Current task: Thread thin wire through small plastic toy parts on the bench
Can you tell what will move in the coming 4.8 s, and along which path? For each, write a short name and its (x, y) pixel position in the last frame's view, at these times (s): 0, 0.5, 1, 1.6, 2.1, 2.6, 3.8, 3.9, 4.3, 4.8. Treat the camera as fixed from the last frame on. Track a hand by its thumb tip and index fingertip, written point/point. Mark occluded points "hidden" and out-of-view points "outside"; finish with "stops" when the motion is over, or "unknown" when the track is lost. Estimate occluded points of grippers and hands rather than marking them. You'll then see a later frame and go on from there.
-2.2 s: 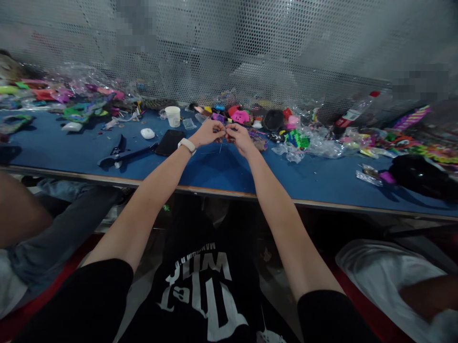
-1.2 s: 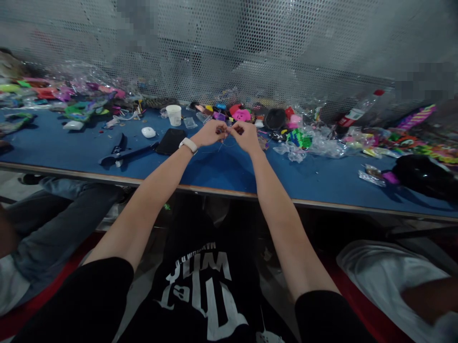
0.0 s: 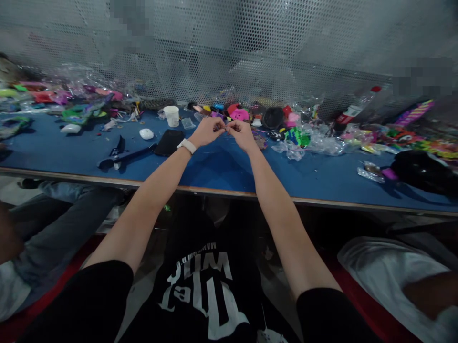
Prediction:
left hand: (226, 131)/(224, 131) (228, 127)/(223, 128) (231, 131)/(222, 134) (226, 133)/(224, 133) (231, 128)/(224, 130) (226, 129)/(224, 129) (229, 129)/(226, 128) (229, 129)/(227, 127) (227, 131)/(227, 130) (230, 124)/(228, 122)
right hand: (215, 126)/(224, 127) (217, 127)/(224, 124) (219, 132)/(224, 129) (218, 127)/(227, 131) (221, 122)/(223, 118) (221, 122)/(222, 126) (221, 124)/(225, 126) (221, 123)/(225, 125) (224, 118)/(229, 128) (227, 114)/(226, 119)

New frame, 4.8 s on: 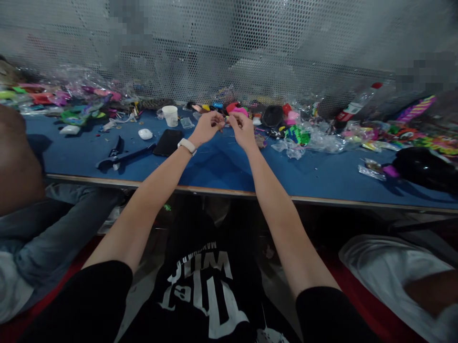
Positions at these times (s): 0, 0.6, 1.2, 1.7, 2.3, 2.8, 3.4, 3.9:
thin wire with small plastic part: (225, 121) (222, 119) (223, 121) (227, 118) (225, 118) (226, 122) (228, 128) (227, 132)
left hand: (229, 123)/(227, 121) (231, 114)/(226, 112) (226, 111)/(221, 117) (226, 122)/(227, 118) (229, 116)/(225, 120) (228, 119)/(225, 123) (231, 126)/(226, 130) (233, 127)/(226, 131)
right hand: (226, 113)/(225, 118) (221, 118)/(219, 117) (219, 118)/(221, 120) (226, 113)/(225, 121) (225, 117)/(223, 118) (219, 121)/(224, 122) (223, 128)/(232, 119) (221, 131)/(229, 129)

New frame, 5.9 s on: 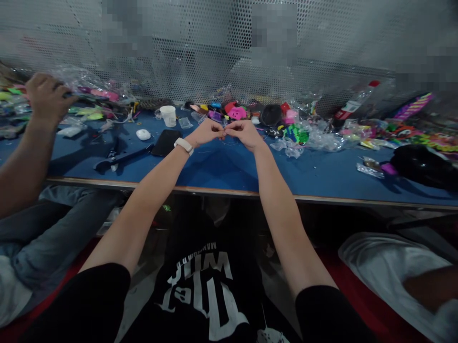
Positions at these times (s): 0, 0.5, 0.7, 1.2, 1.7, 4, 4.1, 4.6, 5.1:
dark blue long-handled cutters: (117, 158) (117, 158) (117, 158) (117, 158) (117, 158) (261, 144) (253, 139) (238, 137) (238, 137)
left hand: (228, 135)/(223, 139) (232, 132)/(224, 136) (228, 133)/(223, 136) (226, 131)/(223, 135) (229, 132)/(224, 135) (217, 129)/(218, 132) (217, 128)/(217, 132) (219, 128)/(220, 131) (223, 134)/(221, 134)
right hand: (218, 131)/(224, 131) (219, 126)/(224, 126) (219, 126)/(223, 125) (218, 127)/(225, 125) (220, 125)/(226, 126) (255, 149)/(262, 147) (244, 146)/(249, 151) (236, 141)/(243, 135) (237, 142)/(242, 137)

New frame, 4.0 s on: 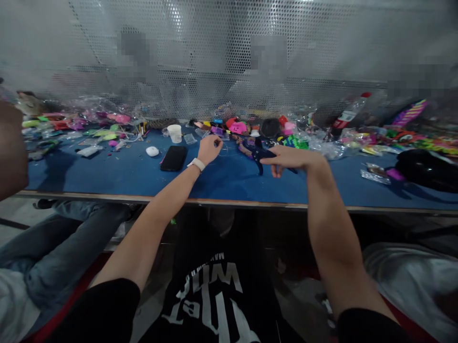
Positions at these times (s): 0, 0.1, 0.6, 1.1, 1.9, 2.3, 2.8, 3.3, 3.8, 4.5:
thin wire with small plastic part: (222, 146) (222, 145) (224, 145) (227, 149) stops
dark blue long-handled cutters: (262, 156) (254, 152) (240, 150) stops
left hand: (220, 143)/(221, 146) (220, 143)/(220, 146) (222, 142)/(222, 145) (226, 148)/(224, 148) (229, 148)/(226, 150) stops
right hand: (257, 161)/(263, 159) (246, 159)/(251, 162) (239, 153)/(245, 147) (239, 154)/(244, 150) (238, 155)/(244, 153) stops

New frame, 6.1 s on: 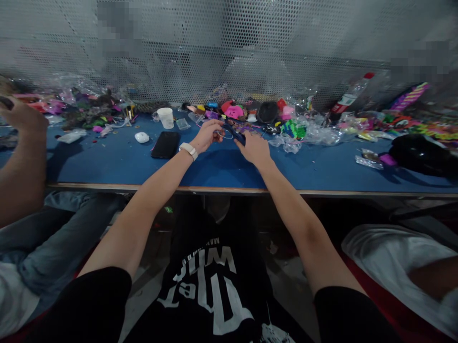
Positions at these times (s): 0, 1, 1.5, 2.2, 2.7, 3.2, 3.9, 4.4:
thin wire with small plastic part: (224, 131) (219, 135) (220, 133) (215, 129) (216, 126) (219, 132) (219, 126) (216, 124)
dark blue long-handled cutters: (235, 133) (123, 146) (111, 171) (117, 166) stops
left hand: (224, 128)/(221, 124) (219, 133)/(219, 128) (215, 132)/(219, 128) (215, 127)/(214, 125) (217, 126)/(216, 122) (220, 126)/(217, 119) (220, 126)/(215, 122) (222, 124)/(214, 117)
right hand: (235, 139)/(242, 136) (131, 155)/(133, 136) (119, 170)/(102, 175) (218, 133)/(214, 128) (216, 128)/(216, 130) (219, 119)/(227, 124) (216, 116)/(219, 115) (213, 121)/(213, 120)

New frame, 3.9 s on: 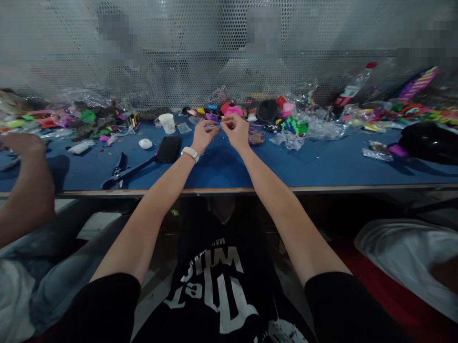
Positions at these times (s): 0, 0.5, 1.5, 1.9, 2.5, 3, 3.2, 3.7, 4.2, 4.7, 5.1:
thin wire with small plastic part: (220, 128) (216, 126) (220, 138) (220, 134) (221, 129) (218, 135) (220, 133) stops
left hand: (221, 128)/(215, 125) (222, 126)/(214, 119) (220, 136)/(216, 128) (218, 135)/(216, 129) (222, 135)/(217, 129) (221, 133)/(215, 127) (222, 131)/(216, 131) (223, 136)/(222, 140) stops

